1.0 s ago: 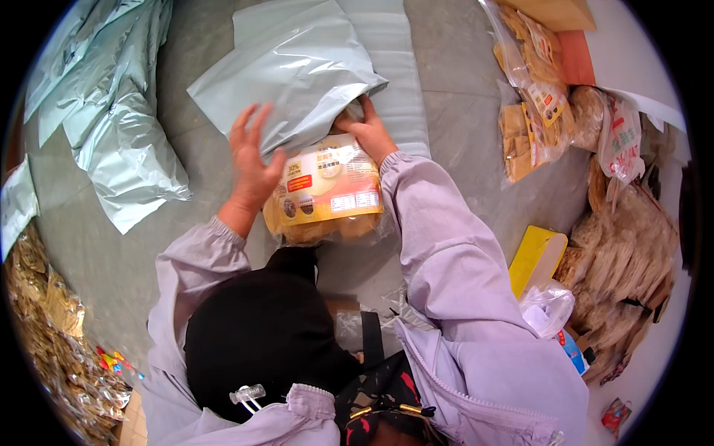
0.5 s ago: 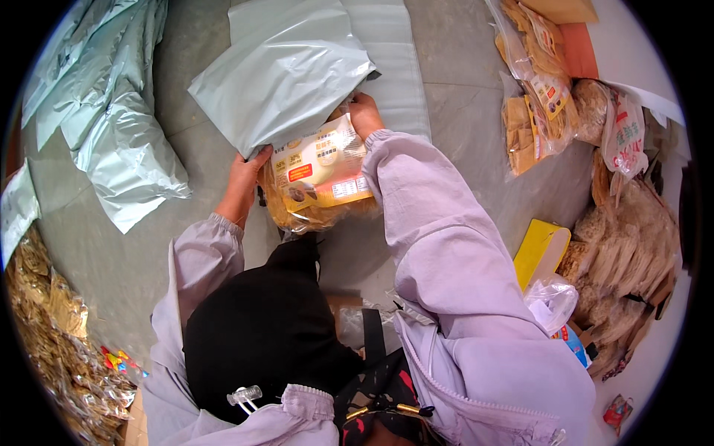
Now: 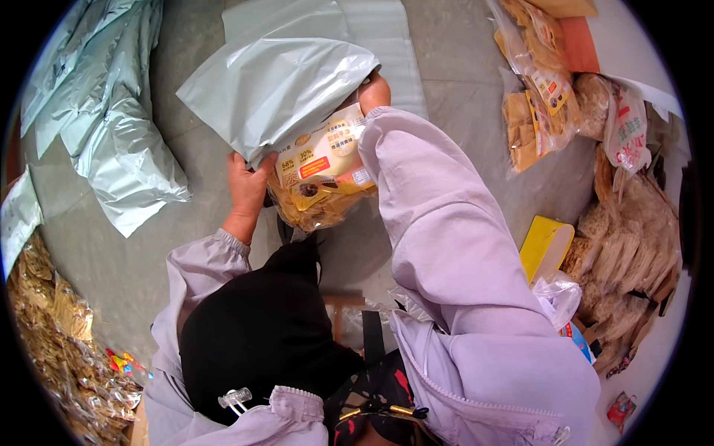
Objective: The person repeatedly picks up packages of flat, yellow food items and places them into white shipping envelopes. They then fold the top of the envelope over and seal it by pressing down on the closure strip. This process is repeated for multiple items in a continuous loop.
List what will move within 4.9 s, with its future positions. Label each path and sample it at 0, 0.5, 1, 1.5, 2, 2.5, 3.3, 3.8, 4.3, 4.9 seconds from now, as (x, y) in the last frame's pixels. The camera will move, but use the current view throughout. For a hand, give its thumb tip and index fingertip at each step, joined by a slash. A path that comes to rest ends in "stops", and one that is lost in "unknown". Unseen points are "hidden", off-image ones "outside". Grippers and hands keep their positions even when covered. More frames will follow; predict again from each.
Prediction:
clear package of flat yellow food: (320, 167) (322, 165) (324, 162) (309, 158) (310, 171) (289, 93) hidden hidden hidden hidden
white plastic shipping envelope: (277, 87) (278, 89) (275, 86) (287, 86) (292, 89) (363, 91) (326, 83) (321, 77) (334, 99) (333, 108)
left hand: (272, 157)/(256, 146) (284, 159)/(259, 135) (279, 158)/(275, 150) (254, 153)/(249, 144) (232, 155)/(247, 149) (118, 152)/(142, 135) (262, 172)/(269, 172) (281, 169)/(282, 149) (278, 184)/(276, 150) (263, 194)/(274, 172)
right hand: (358, 73)/(359, 71) (351, 68)/(366, 58) (335, 76)/(334, 70) (377, 116)/(380, 112) (380, 140)/(381, 129) (605, 126)/(592, 118) (353, 192)/(351, 182) (377, 164)/(373, 158) (418, 162)/(420, 137) (432, 179)/(427, 169)

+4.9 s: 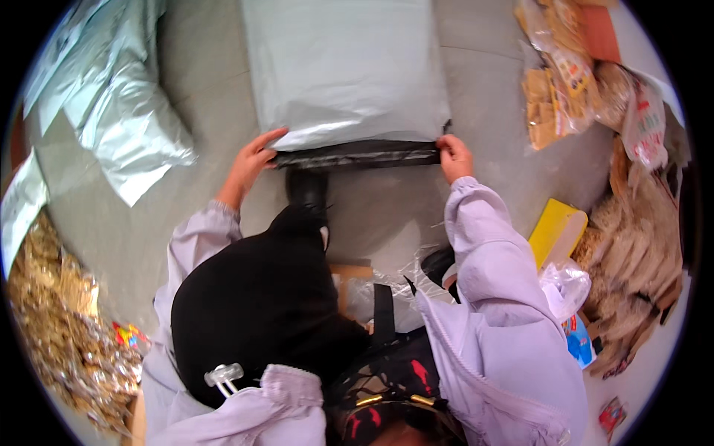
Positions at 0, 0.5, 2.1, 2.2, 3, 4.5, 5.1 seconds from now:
white plastic shipping envelope: (346, 69) (348, 69) (343, 68) (344, 67) (342, 66) (341, 33) (363, 39)
left hand: (270, 155)/(283, 133) (265, 133)/(278, 136) (268, 149)/(285, 132) (268, 148)/(286, 131) (265, 149)/(285, 133) (334, 108)/(328, 62) (276, 93)/(302, 77)
right hand: (447, 148)/(442, 138) (276, 153)/(276, 148) (441, 140)/(406, 127) (442, 139)/(408, 127) (451, 151)/(440, 143) (363, 100)/(384, 65) (424, 31)/(410, 36)

